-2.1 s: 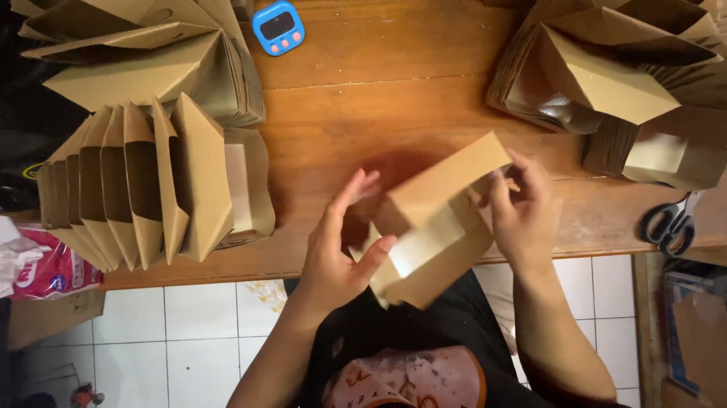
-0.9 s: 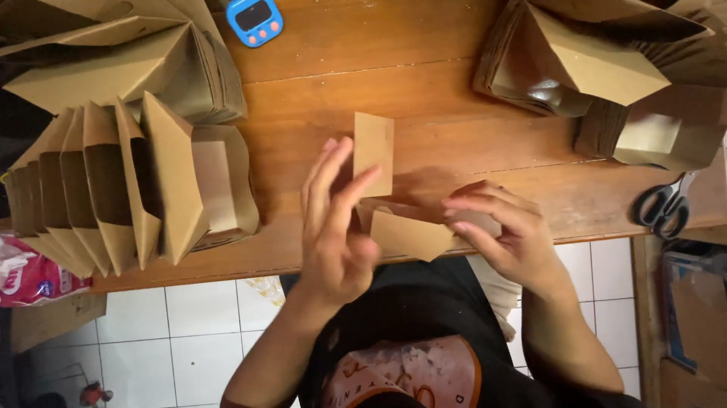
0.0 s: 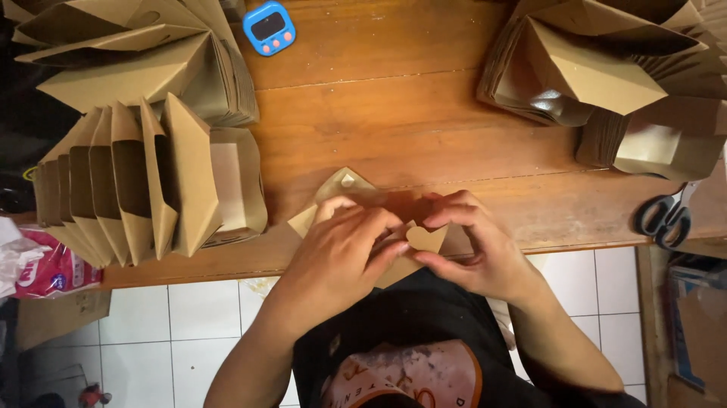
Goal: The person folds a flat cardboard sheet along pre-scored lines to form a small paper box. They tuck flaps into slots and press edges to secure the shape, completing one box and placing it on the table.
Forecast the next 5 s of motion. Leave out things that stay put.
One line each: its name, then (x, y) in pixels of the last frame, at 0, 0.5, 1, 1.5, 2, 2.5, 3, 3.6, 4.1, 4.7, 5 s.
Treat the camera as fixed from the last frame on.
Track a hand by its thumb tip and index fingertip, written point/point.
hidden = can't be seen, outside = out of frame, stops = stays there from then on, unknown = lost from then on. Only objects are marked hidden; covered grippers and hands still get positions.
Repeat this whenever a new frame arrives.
brown cardboard box: (381, 224) (375, 219) (375, 218) (375, 218) (376, 217) (374, 217) (374, 220) (373, 220) (371, 222) (383, 215) (401, 196)
left hand: (406, 248)/(392, 234) (396, 226)/(386, 233) (396, 223)/(390, 233) (392, 221)/(388, 233) (396, 220)/(390, 233) (396, 241)/(394, 245) (395, 239)/(389, 242) (401, 239)/(396, 237) (396, 237)/(396, 242) (396, 241)/(410, 200) (393, 225)/(388, 176)
right hand: (418, 260)/(428, 221) (420, 248)/(409, 232) (425, 255)/(406, 239) (429, 250)/(408, 232) (431, 253)/(405, 231) (421, 264)/(403, 245) (436, 257)/(412, 241) (420, 261)/(405, 244) (422, 270)/(405, 249) (406, 233)/(424, 236) (391, 253)/(410, 193)

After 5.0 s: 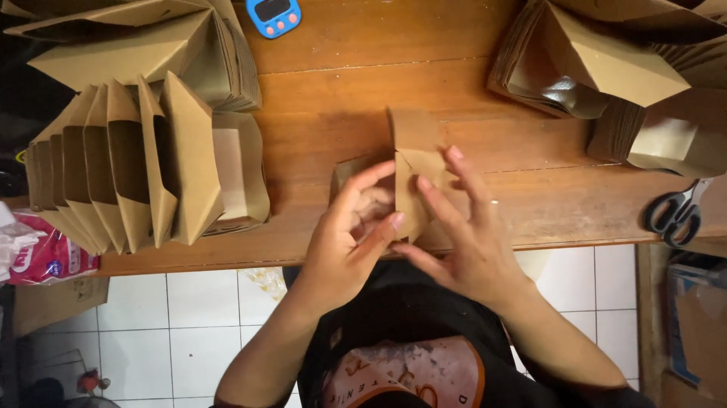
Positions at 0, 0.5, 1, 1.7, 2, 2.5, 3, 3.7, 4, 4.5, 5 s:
brown cardboard box: (409, 187) (388, 190) (389, 196) (372, 186) (370, 191) (371, 199) (372, 190) (399, 190) (400, 215) (408, 207) (407, 209)
left hand: (400, 217)/(396, 166) (384, 209)/(385, 188) (399, 218)/(398, 217) (409, 225)/(407, 209) (408, 227)/(407, 215) (416, 232)/(412, 208) (418, 222)/(409, 204) (368, 235)/(375, 237) (336, 208)/(357, 203) (365, 188)/(367, 155) (369, 190)/(377, 154)
right hand: (397, 245)/(419, 185) (420, 236)/(417, 200) (421, 258)/(430, 232) (420, 221)/(437, 210) (418, 217)/(435, 210) (419, 215)/(431, 203) (426, 207)/(434, 194) (498, 163)/(493, 142) (454, 181)/(451, 166) (441, 175)/(430, 151) (432, 186)/(422, 159)

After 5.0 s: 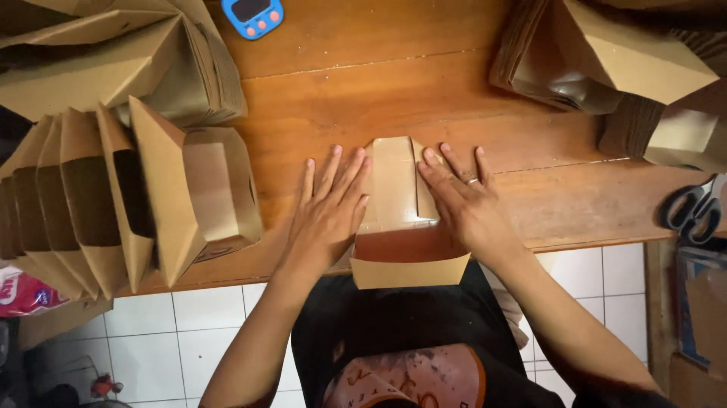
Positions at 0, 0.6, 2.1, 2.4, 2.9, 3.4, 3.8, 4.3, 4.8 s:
brown cardboard box: (406, 218) (403, 217) (406, 219) (405, 221) (416, 220) (436, 237) (427, 213) (425, 229) (423, 188)
left hand: (365, 199)/(371, 160) (375, 186)/(376, 142) (363, 185)/(353, 143) (369, 191)/(362, 156) (373, 226)/(373, 206) (376, 245)/(382, 217) (376, 237)/(358, 227) (382, 239)/(374, 242) (377, 220)/(356, 177)
right hand: (431, 192)/(419, 165) (434, 181)/(416, 155) (412, 183)/(404, 147) (411, 183)/(403, 140) (450, 208)/(436, 185) (469, 233)/(462, 216) (461, 236)/(457, 214) (468, 214)/(468, 219) (463, 171)/(461, 162)

